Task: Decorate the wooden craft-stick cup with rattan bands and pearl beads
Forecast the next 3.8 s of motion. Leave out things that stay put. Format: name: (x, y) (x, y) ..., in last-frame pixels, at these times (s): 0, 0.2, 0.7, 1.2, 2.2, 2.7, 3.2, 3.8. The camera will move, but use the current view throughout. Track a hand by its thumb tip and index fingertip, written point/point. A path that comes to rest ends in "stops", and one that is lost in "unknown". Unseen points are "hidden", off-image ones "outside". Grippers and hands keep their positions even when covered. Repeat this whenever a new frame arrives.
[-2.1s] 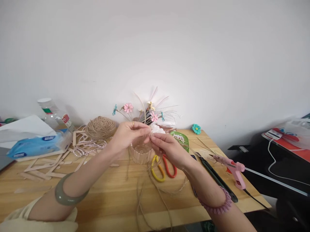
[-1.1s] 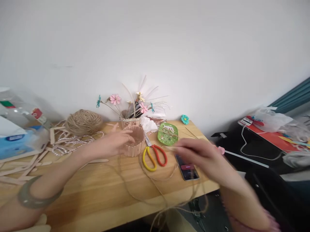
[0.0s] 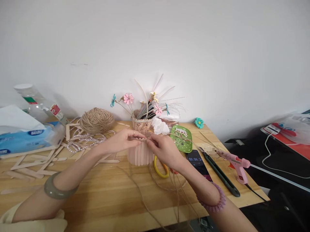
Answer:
wooden craft-stick cup: (140, 152) (140, 152) (140, 152) (142, 153) (139, 154) (143, 155) (143, 138) (142, 138)
bunch of jute twine strands: (176, 186) (176, 187) (176, 187) (177, 188) (183, 184) (184, 185) (177, 184) (175, 186)
left hand: (143, 141)/(148, 140) (145, 141)/(147, 141) (144, 142)/(147, 143) (145, 142)/(147, 142) (131, 142)/(134, 142) (129, 145)/(133, 147) (129, 139)/(133, 141) (138, 144)/(141, 144)
right hand: (150, 140)/(152, 149) (149, 141)/(152, 149) (150, 142)/(153, 150) (150, 141)/(153, 150) (155, 140)/(154, 138) (154, 144)/(150, 143) (148, 145)/(148, 145) (145, 146)/(145, 140)

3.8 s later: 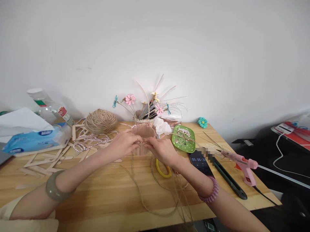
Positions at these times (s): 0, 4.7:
bunch of jute twine strands: (176, 186) (124, 184)
left hand: (140, 144)/(143, 144) (127, 139)/(131, 131)

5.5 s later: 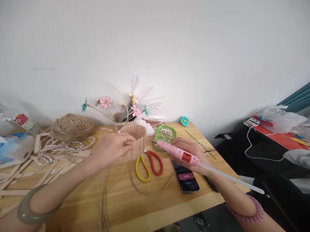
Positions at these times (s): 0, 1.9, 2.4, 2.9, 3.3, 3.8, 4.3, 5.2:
wooden craft-stick cup: (134, 141) (117, 141) (128, 141) (129, 141) (129, 138) stops
bunch of jute twine strands: (104, 190) (93, 192) (95, 195) (96, 199) (96, 196) (101, 202) (101, 202) hidden
pink hot glue gun: (178, 153) hidden (188, 162) (199, 149) (207, 148) (206, 148) (210, 148) (215, 148)
left hand: (133, 144)/(134, 142) (103, 140)/(109, 133) (123, 147)/(125, 148) (132, 147)/(132, 146) (126, 146)/(128, 146) (151, 157)/(145, 154) (158, 142)/(157, 145) (167, 133)/(165, 131)

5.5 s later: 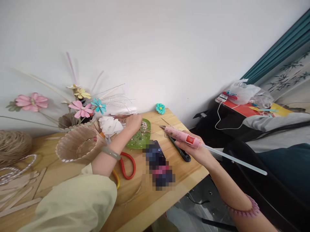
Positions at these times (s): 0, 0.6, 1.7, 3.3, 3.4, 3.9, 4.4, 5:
pink hot glue gun: (184, 138) (195, 140) (188, 150) (211, 138) (207, 139) (186, 136) (181, 135) (176, 134)
dark utility knife: (181, 151) (181, 151) (181, 151) (181, 151) (181, 151) (181, 151) (177, 149) (172, 148)
small white pearl bead: hidden (156, 134) (155, 140) (154, 139) (152, 137) (156, 153) (148, 150) (136, 150)
left hand: (144, 122)/(141, 119) (156, 134)/(154, 132) (155, 140)/(152, 137) (155, 139)/(150, 137) (154, 139)/(149, 136) (158, 153)/(154, 150) (150, 152)/(146, 149) (137, 151)/(134, 148)
right hand: (174, 141)/(167, 129) (183, 144)/(172, 133) (176, 155)/(166, 143) (201, 138)/(195, 128) (198, 139)/(193, 133) (178, 143)/(179, 137) unknown

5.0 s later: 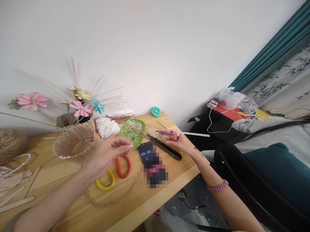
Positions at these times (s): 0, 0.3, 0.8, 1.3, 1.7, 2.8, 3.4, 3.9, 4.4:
bunch of jute twine strands: hidden (52, 216) (52, 216) (52, 216) (52, 216) (50, 209) (50, 211) (51, 212) (45, 219)
pink hot glue gun: (170, 134) (177, 138) (171, 132) (167, 132) stops
small white pearl bead: (132, 146) (124, 149) (79, 154) (69, 149) (43, 139) (70, 151) (70, 153) (68, 152) (66, 151)
left hand: (132, 147)/(130, 145) (125, 149)/(122, 146) (79, 157)/(78, 152) (66, 150)/(69, 146) (43, 142)/(47, 140) (68, 150)/(73, 153) (68, 152)/(71, 154) (70, 155)/(76, 149) (65, 156)/(69, 153)
right hand: (167, 141)/(167, 135) (179, 148)/(181, 138) (176, 139)/(176, 136) (183, 139)/(186, 137) (153, 137)/(152, 134) (84, 147)/(76, 150) (83, 148)/(76, 150) (83, 148)/(76, 150) (74, 150)/(65, 149)

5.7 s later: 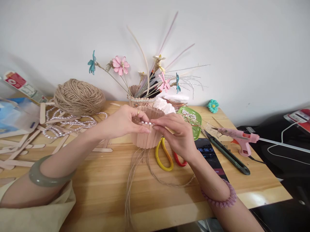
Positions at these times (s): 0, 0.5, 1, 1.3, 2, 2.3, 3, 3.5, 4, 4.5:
wooden craft-stick cup: (147, 130) (147, 130) (148, 131) (149, 134) (147, 135) (146, 136) (148, 137) (149, 139) (148, 136) (146, 133)
bunch of jute twine strands: (130, 179) (130, 180) (129, 181) (129, 184) (128, 185) (126, 185) (128, 187) (128, 186) (128, 185) (129, 183)
right hand: (156, 126)/(148, 124) (156, 125)/(150, 124) (155, 126)/(149, 117) (158, 125)/(148, 121) (155, 123)/(150, 124) (155, 123)/(151, 125) (159, 125)/(152, 121) (161, 124)/(152, 124) (161, 124)/(151, 122) (156, 122)/(155, 126)

